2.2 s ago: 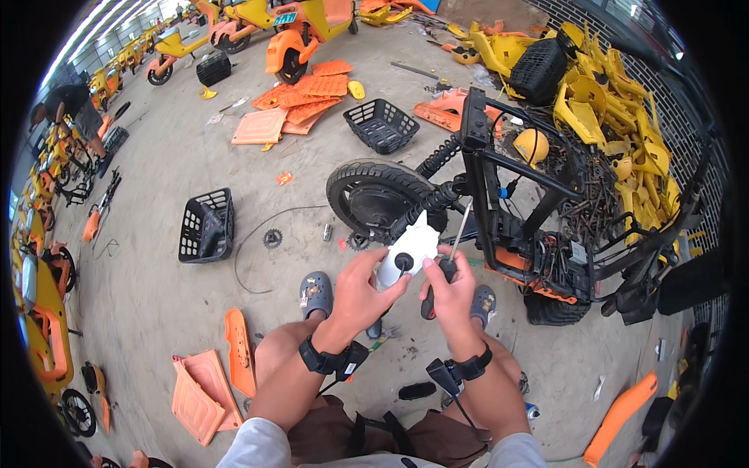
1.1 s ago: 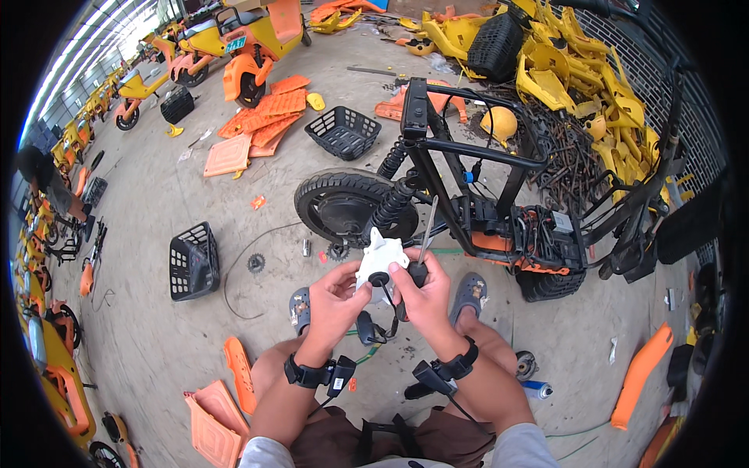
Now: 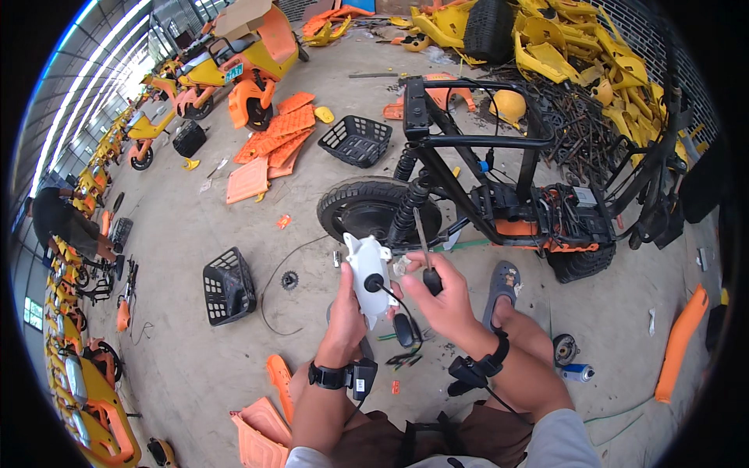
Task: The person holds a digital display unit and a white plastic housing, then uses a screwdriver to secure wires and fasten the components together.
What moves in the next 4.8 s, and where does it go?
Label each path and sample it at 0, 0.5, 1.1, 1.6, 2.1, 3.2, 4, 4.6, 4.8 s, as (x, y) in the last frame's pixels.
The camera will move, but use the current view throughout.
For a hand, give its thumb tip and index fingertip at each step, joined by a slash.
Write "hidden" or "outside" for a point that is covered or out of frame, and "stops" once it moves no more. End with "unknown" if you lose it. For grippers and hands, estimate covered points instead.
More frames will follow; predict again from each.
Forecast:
white plastic display housing with black cable: (369, 276) (332, 269) (335, 271) (335, 269) (334, 270) (331, 252) (356, 255) (370, 253) (374, 255)
screwdriver with black and red handle: (429, 269) (387, 306) (387, 308) (388, 315) (390, 329) (399, 321) (424, 281) (430, 275) (429, 273)
left hand: (340, 263)/(386, 260) (297, 262)/(349, 257) (304, 262)/(351, 260) (307, 260)/(351, 259) (307, 260)/(351, 259) (343, 265)/(344, 253) (361, 266)/(363, 255) (375, 272)/(375, 259) (378, 275)/(378, 261)
right hand: (408, 279)/(410, 264) (391, 311)/(392, 309) (389, 312)/(390, 312) (386, 316)/(381, 329) (385, 315)/(371, 340) (393, 310)/(385, 328) (415, 277)/(408, 289) (422, 272)/(415, 283) (421, 269)/(413, 280)

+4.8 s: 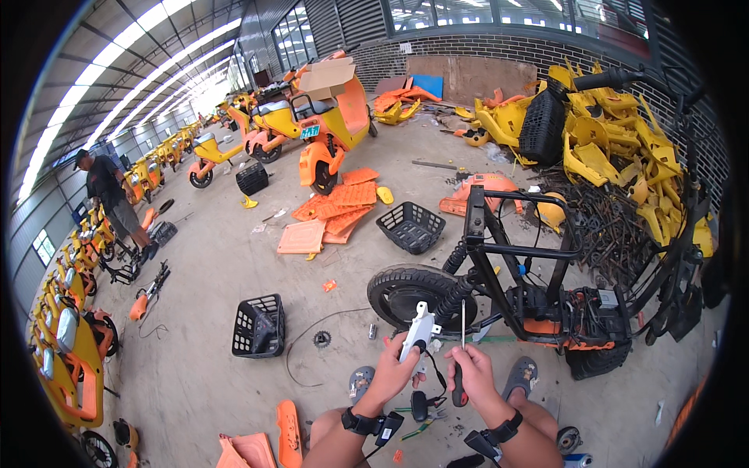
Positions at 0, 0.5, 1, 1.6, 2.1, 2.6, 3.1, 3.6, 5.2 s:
white plastic display housing with black cable: (418, 332) (450, 336) (458, 335) (462, 335) (459, 334) (460, 335) (457, 336) (459, 334) (396, 321)
screwdriver with black and red handle: (461, 355) (479, 350) (478, 352) (483, 352) (481, 351) (480, 352) (478, 352) (478, 353) (437, 364)
left hand: (418, 349)/(420, 338) (444, 351)/(445, 334) (453, 353)/(460, 334) (457, 353)/(458, 343) (455, 354)/(453, 341) (454, 357)/(453, 341) (452, 354)/(449, 346) (454, 355)/(447, 345) (377, 326)/(404, 325)
right hand: (455, 350)/(446, 359) (471, 338)/(467, 335) (474, 339)/(468, 336) (478, 337)/(473, 335) (474, 339)/(471, 339) (473, 340)/(470, 340) (472, 341)/(469, 340) (472, 341)/(468, 341) (436, 370)/(431, 350)

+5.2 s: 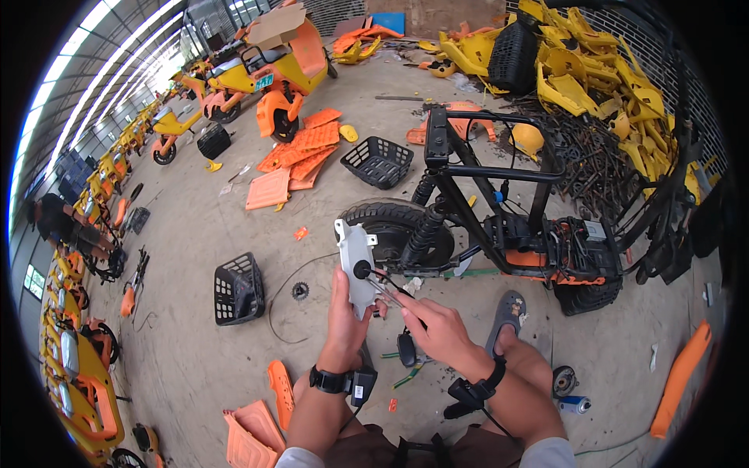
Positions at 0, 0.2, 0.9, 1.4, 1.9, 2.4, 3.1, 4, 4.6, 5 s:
white plastic display housing with black cable: (357, 264) (356, 268) (357, 268) (357, 267) (364, 262) (364, 266) (360, 256) (403, 284) (433, 280) (411, 286)
screwdriver with black and red handle: (408, 309) (409, 311) (407, 313) (406, 312) (409, 313) (413, 322) (443, 301) (430, 300) (454, 300) (436, 298)
left hand: (336, 273)/(366, 268) (333, 274)/(363, 267) (332, 275)/(367, 276) (335, 276)/(367, 277) (341, 272)/(362, 266) (369, 288)/(367, 270) (361, 276)/(365, 272) (397, 303)/(392, 281) (419, 308)/(414, 281) (403, 306)/(399, 288)
right hand: (408, 315)/(399, 293) (405, 313)/(398, 293) (406, 315)/(398, 294) (404, 314)/(399, 295) (404, 313)/(398, 296) (415, 306)/(405, 320) (422, 298)/(418, 299) (404, 302)/(403, 299) (423, 298)/(423, 298) (409, 301)/(414, 299)

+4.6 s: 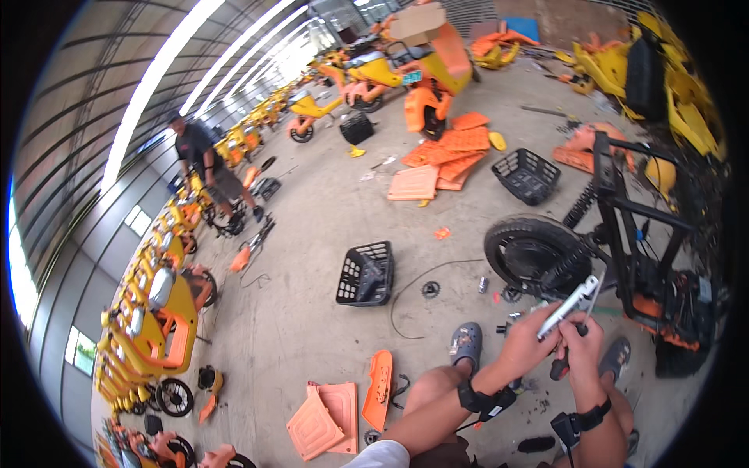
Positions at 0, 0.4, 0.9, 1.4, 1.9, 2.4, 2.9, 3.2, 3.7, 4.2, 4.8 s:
white plastic display housing with black cable: (568, 307) (547, 309) (545, 313) (542, 311) (545, 306) (544, 307) (539, 300) (528, 291) (517, 280) (520, 282) (521, 286)
screwdriver with black and red handle: (580, 329) (565, 325) (566, 323) (565, 325) (571, 324) (566, 329) (561, 334) (552, 337) (528, 340) (529, 338) (538, 334)
left hand: (550, 332)/(551, 305) (536, 327)/(536, 309) (535, 329)/(535, 310) (535, 329)/(535, 312) (539, 327)/(538, 316) (538, 328)/(538, 320) (532, 321)/(532, 320) (523, 311)/(523, 312) (511, 303)/(516, 302) stops
right hand: (555, 323)/(555, 323) (542, 323)/(547, 322) (542, 323)/(552, 323) (542, 327)/(549, 324) (547, 323)/(554, 320) (548, 324)/(553, 320) (545, 329)/(551, 319) (540, 334)/(543, 334) (519, 341)/(519, 351) (522, 336)/(519, 345) (530, 330)/(530, 343)

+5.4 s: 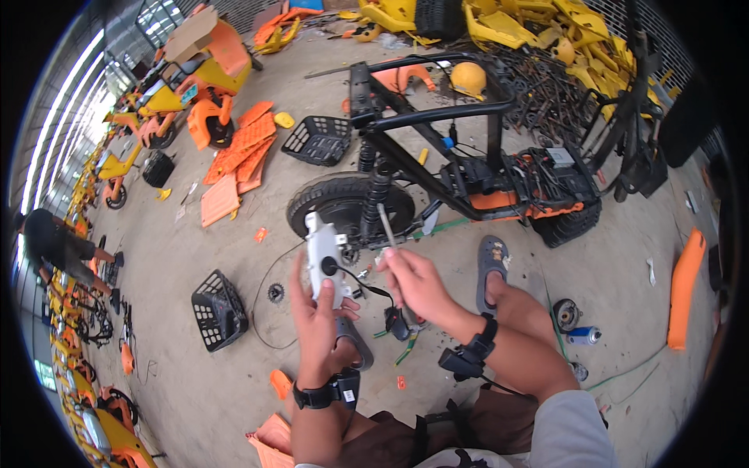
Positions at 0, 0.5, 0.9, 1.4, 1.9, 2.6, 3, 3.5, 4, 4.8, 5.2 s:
white plastic display housing with black cable: (324, 257) (375, 284) (331, 253) (309, 245) (316, 280) (338, 280) (334, 281) (341, 282) (351, 283) (404, 293) (371, 281)
screwdriver with black and red handle: (396, 257) (386, 286) (344, 258) (322, 244) (326, 272) (358, 266) (355, 268) (362, 268) (373, 276) (440, 307) (437, 311)
left hand: (330, 283)/(312, 259) (400, 316)/(395, 311) (354, 271)/(363, 284) (332, 252)/(344, 267) (327, 282)/(341, 292) (368, 302)/(370, 307) (366, 304)/(367, 304) (368, 302)/(369, 306) (379, 310)/(377, 312) (406, 339)/(401, 327) (374, 318)/(374, 307)
right hand: (392, 251)/(381, 273) (394, 255)/(369, 254) (483, 301)/(467, 289) (539, 396)/(540, 381) (556, 406)/(552, 402) unknown

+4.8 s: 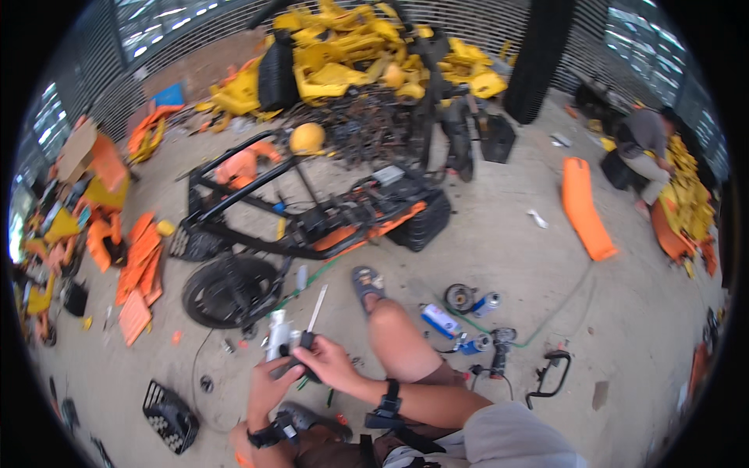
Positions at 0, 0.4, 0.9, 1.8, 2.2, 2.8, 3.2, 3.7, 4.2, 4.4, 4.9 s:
white plastic display housing with black cable: (277, 337) (252, 338) (248, 333) (268, 344) (274, 338) (280, 340) (265, 337) (238, 338) (241, 344) (245, 344) (253, 343)
screwdriver with black and red handle: (308, 337) (310, 342) (300, 344) (323, 347) (322, 346) (322, 349) (317, 360) (312, 377) (313, 383) stops
left hand: (295, 372)/(289, 365) (266, 366)/(265, 358) (263, 355)/(261, 343) (267, 354)/(280, 339) (270, 346)/(284, 340) (282, 346)/(287, 343) (271, 341)/(276, 338) (249, 343)/(247, 335) (256, 354)/(241, 335) (258, 355)/(244, 336) (255, 351)/(260, 338)
right hand: (296, 350)/(297, 348) (297, 357)/(299, 358) (288, 353)/(300, 365) (308, 357)/(302, 352) (307, 358)/(305, 359) (305, 360)/(312, 366) (301, 362)/(305, 377) (299, 378)/(296, 392) (300, 382)/(302, 399) (298, 383)/(301, 399) (294, 381)/(304, 392)

